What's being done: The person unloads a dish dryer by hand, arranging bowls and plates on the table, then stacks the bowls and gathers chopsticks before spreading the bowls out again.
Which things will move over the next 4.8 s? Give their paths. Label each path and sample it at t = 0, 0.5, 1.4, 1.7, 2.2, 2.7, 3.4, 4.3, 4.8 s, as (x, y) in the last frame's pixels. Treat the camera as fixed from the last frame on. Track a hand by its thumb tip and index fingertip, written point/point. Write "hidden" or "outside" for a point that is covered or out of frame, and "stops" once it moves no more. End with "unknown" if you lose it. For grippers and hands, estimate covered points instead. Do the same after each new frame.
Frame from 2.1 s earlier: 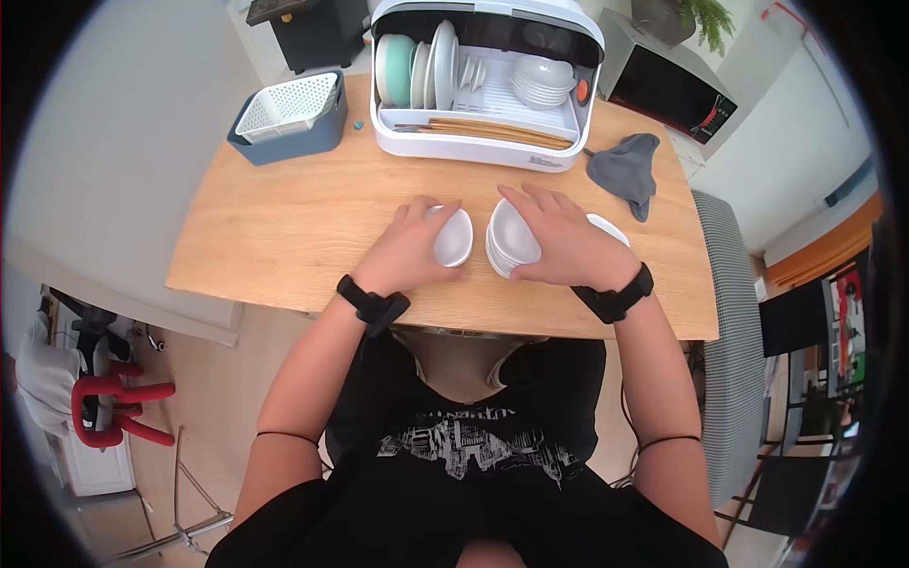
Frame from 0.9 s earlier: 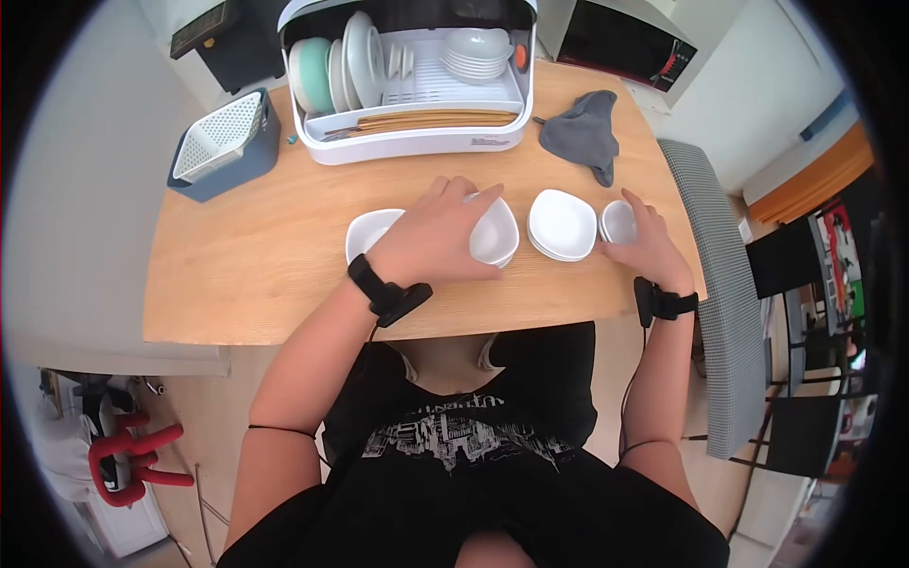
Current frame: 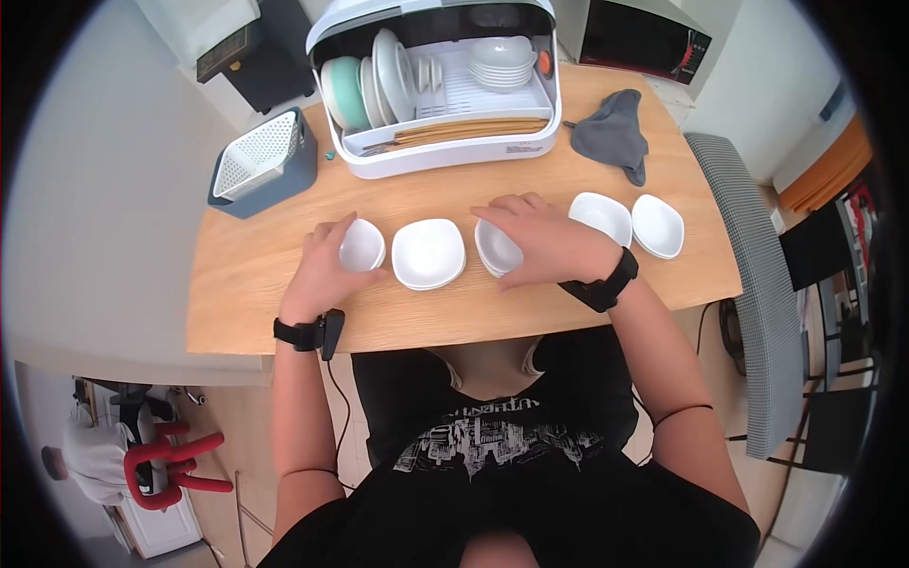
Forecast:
white square bowl: (428, 251) (428, 251) (439, 244) (437, 242) (350, 241) (359, 249) (359, 246) (428, 183) (423, 187)
white square bowl: (500, 244) (521, 193) (526, 179) (528, 174) (538, 186) stops
white square bowl: (601, 219) (601, 219) (601, 219) (601, 219) (602, 213) (593, 217) (600, 204) (585, 157) (675, 162)
left hand: (379, 275)/(354, 216) (389, 288)/(363, 219) (446, 287)/(439, 208) (444, 284)/(436, 206) (365, 277)/(345, 207) (374, 283)/(353, 216) (374, 277)/(353, 214) (439, 219)/(423, 152) (443, 213)/(393, 139)
right hand: (509, 287)/(480, 212) (517, 232)/(511, 155) (515, 209)/(521, 142) (516, 201)/(527, 137) (599, 252)/(595, 180) (591, 255)/(584, 180) (599, 246)/(592, 169) (583, 190)/(580, 129) (664, 174)/(681, 136)

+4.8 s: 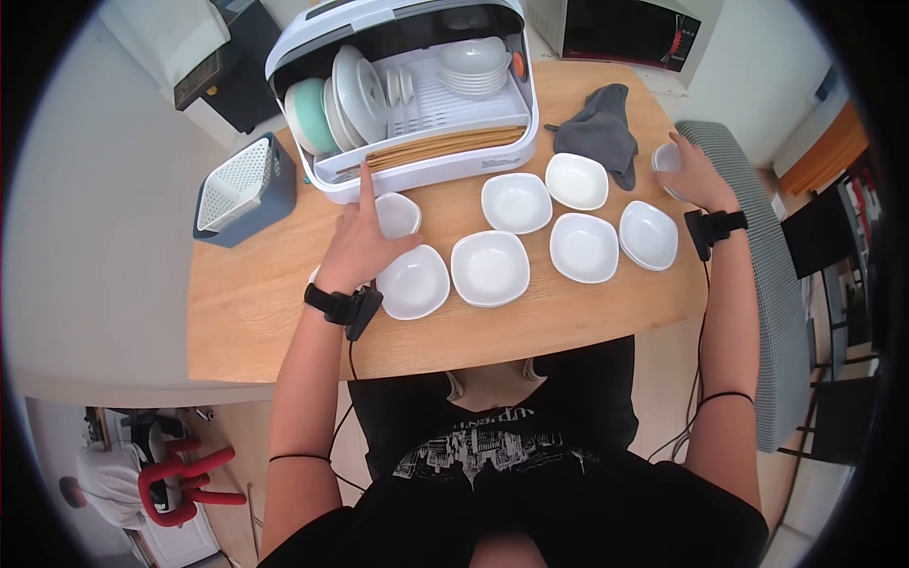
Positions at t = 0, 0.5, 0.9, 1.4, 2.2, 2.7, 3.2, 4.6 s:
white square bowl: (393, 216) (392, 214) (351, 227) (295, 240) stops
white square bowl: (490, 267) (490, 267) (490, 267) (490, 267) (496, 268) (496, 261) (379, 344) (369, 331)
white square bowl: (648, 234) (648, 234) (648, 234) (648, 234) (640, 229) (594, 314) (555, 318) (546, 293)
white square bowl: (668, 163) (655, 167) (701, 213) (691, 242) (695, 249) stops
left hand: (419, 239)/(361, 164) (418, 237)/(357, 166) (377, 249)/(318, 186) (317, 248)/(270, 223) (490, 310)/(492, 234) (497, 305)/(498, 219) (388, 385)/(379, 308) (375, 372)/(370, 307)
right hand: (656, 177)/(674, 133) (642, 180)/(664, 139) (686, 230)/(708, 178) (671, 271)/(699, 209) (646, 261)/(642, 183) (601, 344)/(583, 260) (568, 349)/(542, 276) (553, 332)/(532, 269)

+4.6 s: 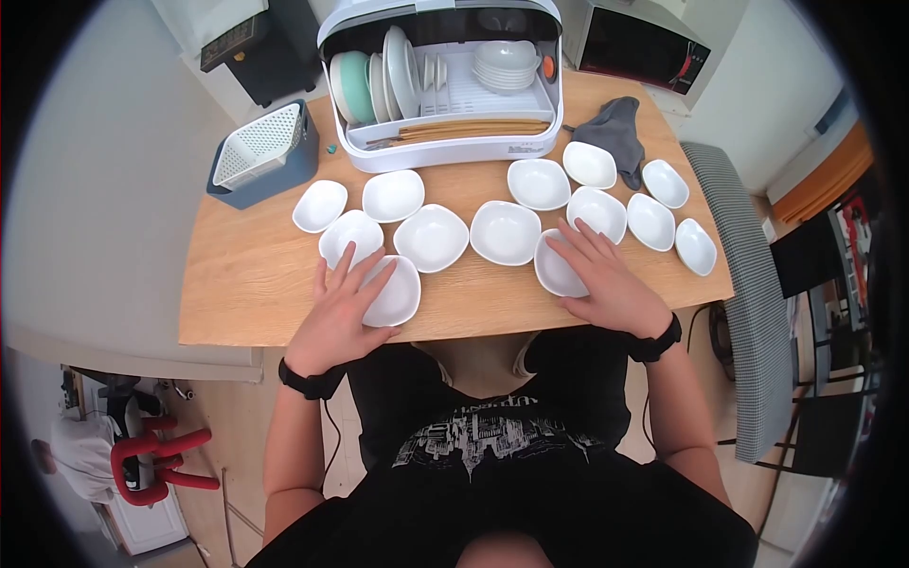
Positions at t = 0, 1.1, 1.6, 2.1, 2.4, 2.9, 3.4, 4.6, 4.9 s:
white square bowl: (389, 291) (376, 307) (376, 307) (389, 297) (382, 299) (318, 249) (340, 252) (314, 187) (314, 181)
white square bowl: (564, 264) (567, 267) (567, 267) (568, 268) (566, 265) (572, 247) (500, 232) (426, 227) (413, 233)
left hand: (391, 333)/(397, 264) outside (297, 229)/(296, 235) (395, 337)/(385, 281) (391, 333)/(386, 277) (349, 269)/(322, 216) (364, 279)/(342, 223) (331, 204)/(305, 171) (334, 196)/(308, 166)
right hand: (568, 303)/(553, 241) (565, 321)/(567, 265) (672, 260)/(684, 222) (585, 316)/(591, 267) (568, 312)/(563, 239) (565, 294)/(555, 206) (502, 272)/(492, 194) (425, 263)/(429, 188) (413, 267)/(426, 200)

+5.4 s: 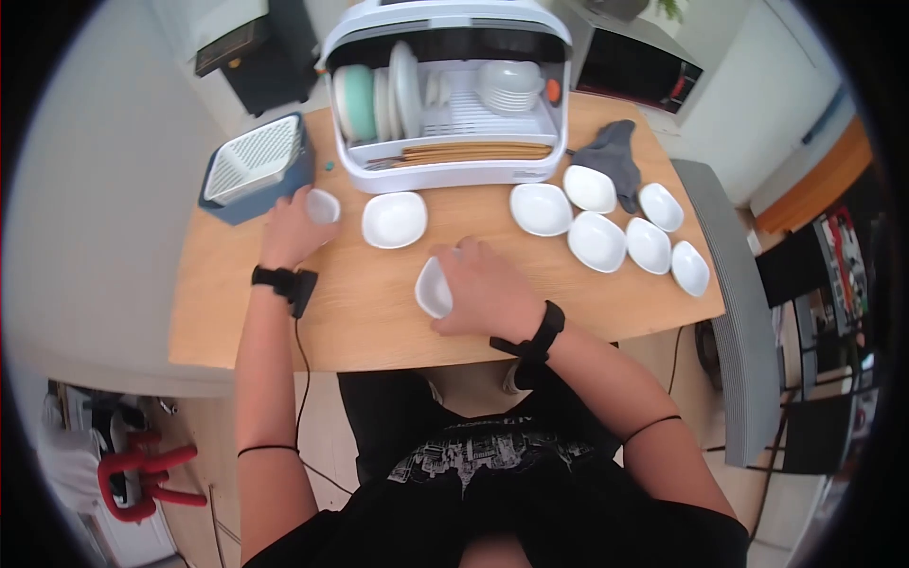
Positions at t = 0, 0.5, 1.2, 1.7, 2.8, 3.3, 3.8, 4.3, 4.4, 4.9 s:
white square bowl: (321, 207) (323, 209) (394, 198) (409, 211) (411, 217) (411, 217) (411, 217) (411, 217) (411, 217) hidden
white square bowl: (596, 241) (596, 241) (596, 241) (596, 241) (609, 249) (615, 201) (603, 190) (618, 203) (633, 195) (409, 210)
white square bowl: (436, 287) (546, 183) (520, 213) (552, 232) stops
white square bowl: (660, 206) (660, 206) (660, 206) (650, 195) (682, 262) (672, 241) (654, 248) (652, 257) (653, 256) (568, 200)
left hand: (334, 226)/(307, 185) (344, 228)/(306, 190) (428, 221)/(365, 186) (437, 235)/(381, 190) (584, 272)/(618, 231) (600, 229)/(623, 171) (591, 217)/(606, 166) (606, 227)/(621, 178) (621, 225)/(637, 165) (422, 242)/(397, 171)
right hand: (447, 317)/(449, 254) (534, 214)/(563, 159) (506, 239)/(549, 188) (633, 204)/(659, 184) (678, 289)/(685, 239) (671, 269)/(668, 206) (653, 276)/(646, 221) (649, 292)/(644, 231) (650, 289)/(645, 232) (558, 236)/(564, 166)

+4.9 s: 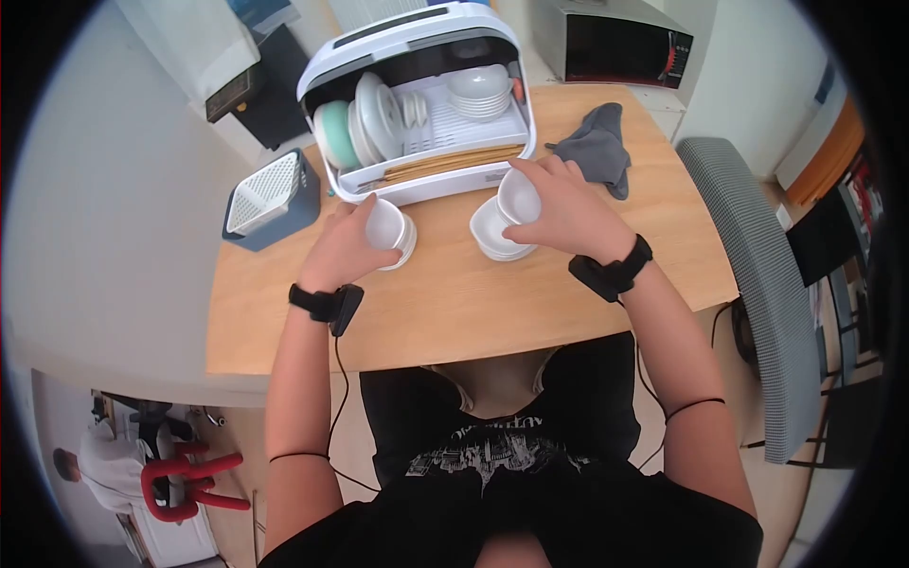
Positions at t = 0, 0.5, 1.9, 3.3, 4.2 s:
white square bowl: (384, 226) (390, 228) (413, 242) hidden hidden
white square bowl: (520, 196) (482, 218) (490, 225) (404, 225) (345, 222)
white round bowl with tab: (479, 84) (479, 84) (479, 84) (470, 86) (439, 103)
left hand: (396, 254)/(372, 193) (403, 254)/(372, 205) (394, 279)/(366, 254) (389, 233)/(412, 221) (331, 232)/(353, 222)
right hand: (515, 233)/(517, 164) (480, 244)/(496, 181) (498, 268)/(484, 187) (481, 90)/(495, 93) (470, 121)/(456, 111)

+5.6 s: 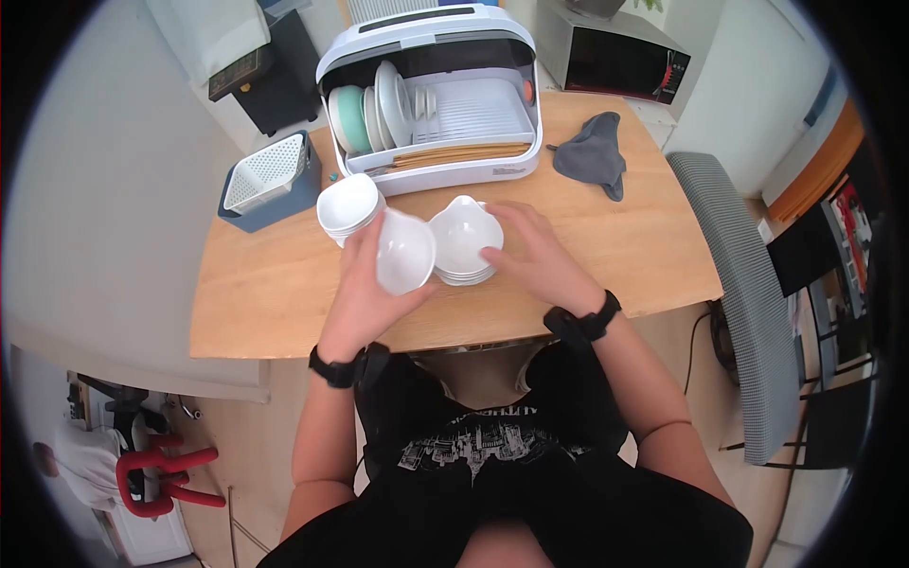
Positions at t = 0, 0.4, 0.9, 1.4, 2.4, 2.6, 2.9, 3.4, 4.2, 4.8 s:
white round bowl with tab: (403, 253) (383, 299) (403, 275) (462, 236) stops
white round bowl with tab: (464, 236) (445, 237) (523, 195) (566, 232) (581, 234) (581, 234) (581, 234) (581, 234) (581, 234) hidden
white round bowl with tab: hidden hidden (472, 233) (501, 223) (343, 298) (356, 285) (366, 279) stops
white round bowl with tab: hidden hidden hidden hidden (461, 221) (464, 206) (457, 205) (468, 179) (638, 228) (566, 224)
white round bowl with tab: hidden hidden hidden hidden hidden hidden hidden (473, 223) (489, 194) (339, 286)
left hand: (429, 289)/(379, 210) (414, 328)/(376, 262) (442, 310)/(403, 243) (510, 263)/(489, 190) (361, 327)/(324, 267) (375, 316)/(337, 255) (386, 312)/(349, 250) (452, 278)/(440, 223) (494, 233)/(471, 163) (359, 316)/(318, 255)
right hand: (487, 252)/(496, 205) (436, 280)/(445, 195) (502, 231)/(534, 151) (550, 262)/(565, 202) (463, 259)/(462, 189) (462, 256)/(461, 183) (447, 242)/(465, 171) (467, 219)/(485, 148) (629, 258)/(651, 202) (560, 256)/(578, 193)

